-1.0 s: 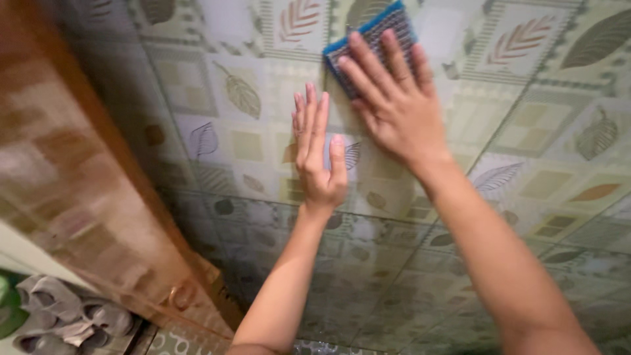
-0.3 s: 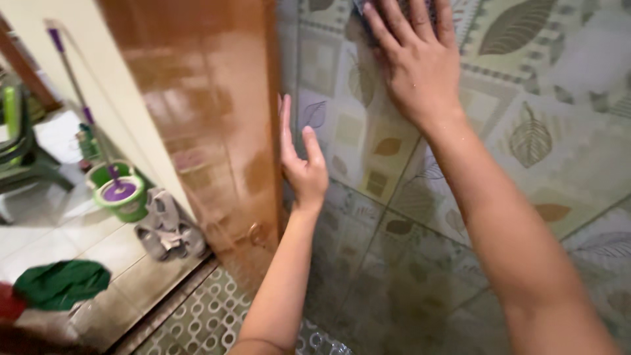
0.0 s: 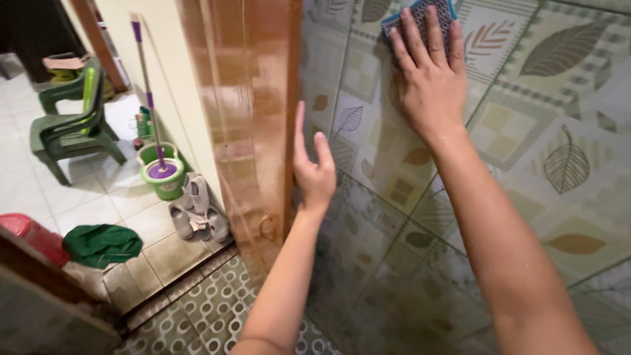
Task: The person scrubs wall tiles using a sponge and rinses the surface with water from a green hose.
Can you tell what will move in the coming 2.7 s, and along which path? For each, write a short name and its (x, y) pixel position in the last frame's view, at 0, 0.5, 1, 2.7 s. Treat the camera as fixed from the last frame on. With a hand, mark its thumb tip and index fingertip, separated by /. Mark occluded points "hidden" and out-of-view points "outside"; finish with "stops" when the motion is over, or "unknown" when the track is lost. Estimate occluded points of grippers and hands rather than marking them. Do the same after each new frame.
blue-edged scrubbing sponge: (420, 26) (410, 66) (516, 35) hidden
brown wooden door: (246, 128) (191, 136) (198, 143) (198, 143)
left hand: (317, 133)/(300, 104) (270, 146)/(258, 120) (410, 159)/(414, 130) outside
right hand: (402, 68)/(401, 36) (405, 98)/(395, 67) (499, 74)/(494, 34) outside

